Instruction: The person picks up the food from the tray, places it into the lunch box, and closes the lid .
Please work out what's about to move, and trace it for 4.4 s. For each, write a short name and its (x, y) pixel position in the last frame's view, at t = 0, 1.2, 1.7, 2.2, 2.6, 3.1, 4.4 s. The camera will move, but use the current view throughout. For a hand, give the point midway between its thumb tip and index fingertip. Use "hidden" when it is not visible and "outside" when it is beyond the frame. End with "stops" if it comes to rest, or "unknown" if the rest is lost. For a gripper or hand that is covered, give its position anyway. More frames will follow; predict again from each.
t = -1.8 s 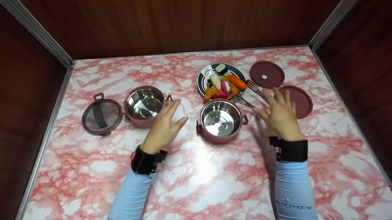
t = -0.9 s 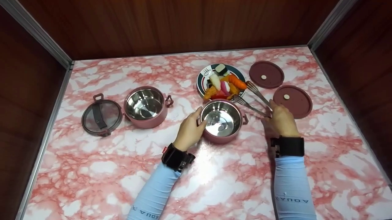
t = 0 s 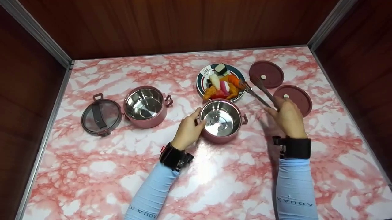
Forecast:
metal tongs: (262, 95) (256, 95) (258, 95) (264, 91) (267, 86) (256, 105) (233, 119)
orange sausage: (236, 81) (236, 81) (236, 82) (241, 81) (240, 75) (229, 109) (213, 126)
right hand: (271, 102) (264, 103) (269, 103) (276, 100) (278, 98) (272, 112) (246, 122)

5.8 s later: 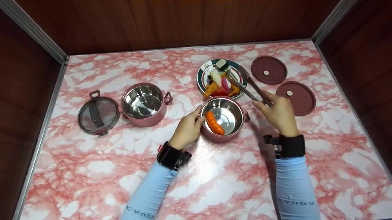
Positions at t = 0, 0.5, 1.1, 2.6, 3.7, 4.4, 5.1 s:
metal tongs: (251, 89) (231, 82) (230, 82) (240, 88) (229, 76) (244, 66) (255, 94)
white nigiri sushi: (216, 77) (216, 77) (216, 77) (216, 77) (212, 75) (221, 60) (224, 90)
right hand: (258, 94) (242, 87) (241, 87) (249, 93) (242, 83) (252, 72) (274, 98)

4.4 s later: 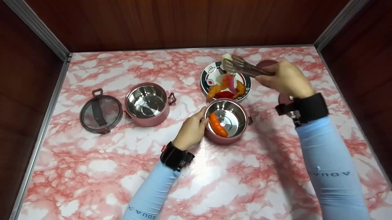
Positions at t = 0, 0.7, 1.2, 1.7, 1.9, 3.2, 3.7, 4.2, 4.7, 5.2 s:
metal tongs: (250, 70) (261, 98) (253, 117) (248, 116) (250, 115) (251, 114) (250, 94) (235, 88) (233, 89) (238, 85)
white nigiri sushi: (227, 62) (230, 93) (224, 116) (222, 118) (223, 118) (220, 121) stops
fried chicken drumstick: (214, 90) (214, 90) (214, 90) (214, 90) (214, 90) (214, 90) (214, 90) (214, 90) (216, 89) (221, 83)
right hand: (258, 75) (279, 102) (266, 120) (262, 119) (265, 120) (267, 118) (262, 100) (246, 92) (244, 94) (249, 91)

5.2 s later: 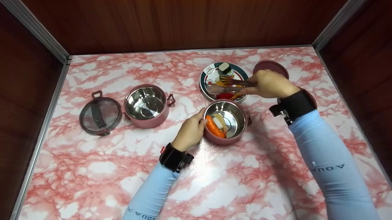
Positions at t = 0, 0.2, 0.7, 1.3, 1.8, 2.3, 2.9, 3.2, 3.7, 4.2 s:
metal tongs: (236, 86) (239, 84) (249, 84) (253, 103) (255, 108) (252, 113) (255, 108) (256, 100) (261, 80) (255, 91)
fried chicken drumstick: (220, 84) (222, 83) (226, 82) (225, 108) (232, 113) (231, 121) (233, 123) stops
right hand: (248, 91) (251, 89) (265, 86) (266, 103) (269, 107) (264, 114) (268, 110) (268, 100) (274, 87) (262, 96)

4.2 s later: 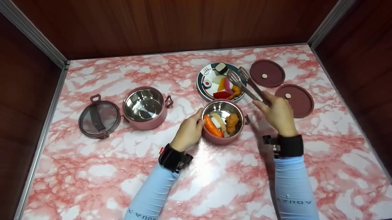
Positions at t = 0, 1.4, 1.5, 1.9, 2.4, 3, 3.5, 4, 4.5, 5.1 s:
metal tongs: (251, 90) (244, 93) (244, 93) (244, 93) (250, 91) (258, 101) (252, 112) (245, 113) (251, 112) (258, 98)
magenta nigiri sushi: (228, 85) (231, 85) (231, 85) (231, 85) (234, 82) (235, 91) (227, 106) (223, 111) stops
right hand: (258, 95) (252, 100) (252, 99) (251, 100) (259, 96) (273, 106) (264, 114) (256, 118) (263, 114) (272, 103)

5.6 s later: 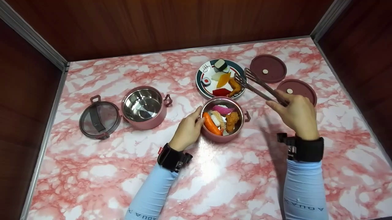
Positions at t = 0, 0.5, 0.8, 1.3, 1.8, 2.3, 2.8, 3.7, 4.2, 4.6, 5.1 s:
metal tongs: (262, 89) (255, 92) (246, 91) (238, 89) (237, 87) (245, 85) (241, 86) (245, 89) (240, 87) (242, 82) (243, 78)
right hand: (272, 95) (263, 97) (256, 95) (249, 93) (247, 91) (254, 95) (249, 93) (256, 96) (253, 97) (253, 90) (256, 79)

